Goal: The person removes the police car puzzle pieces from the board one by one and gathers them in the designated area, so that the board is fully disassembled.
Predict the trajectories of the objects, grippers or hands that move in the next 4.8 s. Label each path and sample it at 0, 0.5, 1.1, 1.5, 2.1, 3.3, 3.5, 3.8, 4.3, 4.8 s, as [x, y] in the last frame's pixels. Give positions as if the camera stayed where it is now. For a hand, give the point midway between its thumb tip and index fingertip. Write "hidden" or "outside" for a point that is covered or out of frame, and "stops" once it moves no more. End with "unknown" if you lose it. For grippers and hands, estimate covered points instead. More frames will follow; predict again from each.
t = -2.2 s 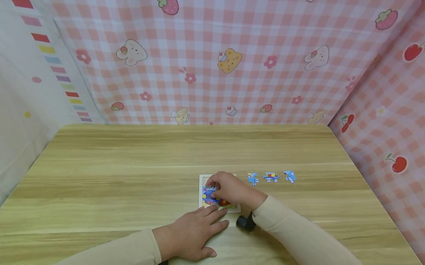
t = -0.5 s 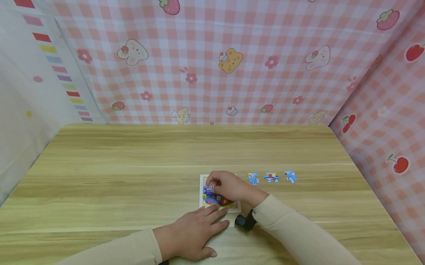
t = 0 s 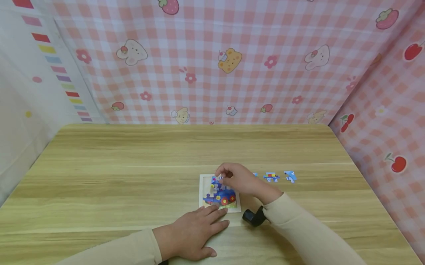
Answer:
blue puzzle piece with yellow headlight at its edge: [216, 182] [230, 178] [244, 182] [251, 185] [256, 192] [257, 193] stops
right hand: [217, 177] [230, 173] [243, 175] [249, 179] [253, 186] [254, 191] [254, 191] [254, 191] [253, 189] [243, 181]

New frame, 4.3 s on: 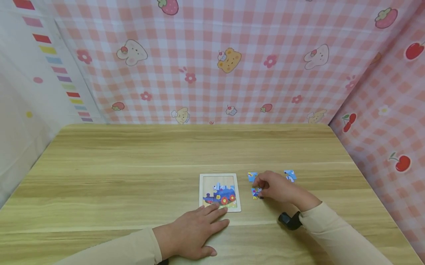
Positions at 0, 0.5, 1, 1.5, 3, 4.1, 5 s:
blue puzzle piece with cartoon eye and yellow spot: [218, 191] [218, 191] [218, 191] [218, 191] [218, 192] [218, 190] [228, 185]
right hand: [253, 189] [243, 180] [230, 179] [222, 181] [217, 185] [217, 184] [226, 176]

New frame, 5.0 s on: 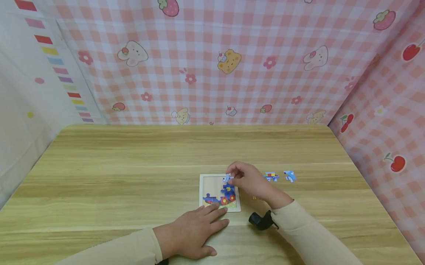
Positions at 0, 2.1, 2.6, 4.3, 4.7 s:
blue puzzle piece with cartoon eye and yellow spot: [228, 185] [275, 189] stops
right hand: [226, 176] [269, 181] [271, 183] stops

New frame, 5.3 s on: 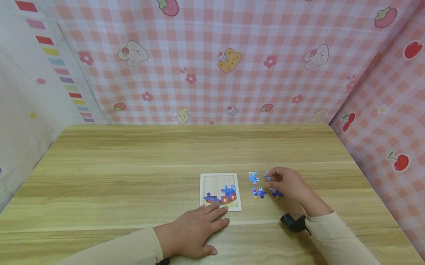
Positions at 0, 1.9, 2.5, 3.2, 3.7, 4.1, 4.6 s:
blue puzzle piece showing the car's rear: [229, 190] [229, 190] [229, 189] [229, 191] [232, 187] [243, 182] [257, 178]
right hand: [263, 180] [228, 187] [228, 187] [229, 186] [233, 182] [242, 178] [256, 174]

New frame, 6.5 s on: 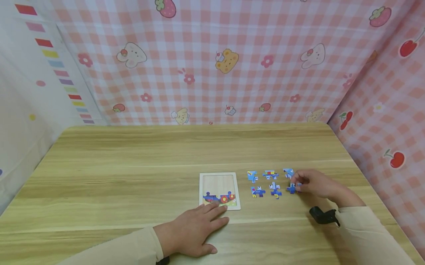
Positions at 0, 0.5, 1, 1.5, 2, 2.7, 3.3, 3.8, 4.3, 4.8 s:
right hand: [289, 184] [290, 185] [289, 185] [289, 184] [289, 185] [287, 181] [271, 178] [253, 178] [235, 180] [221, 182]

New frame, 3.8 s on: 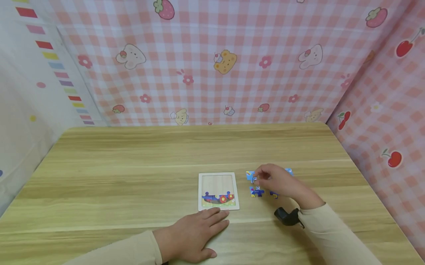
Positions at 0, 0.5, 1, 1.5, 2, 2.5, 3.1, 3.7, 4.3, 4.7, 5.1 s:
blue, red and yellow corner puzzle piece: [208, 199] [208, 199] [208, 199] [208, 199] [208, 200] [207, 199] [208, 199] [208, 198] [208, 199] [210, 195] [215, 193]
right hand: [251, 178] [234, 180] [220, 182] [212, 188] [209, 192] [209, 193] [209, 192] [208, 195] [206, 193] [209, 190] [214, 187]

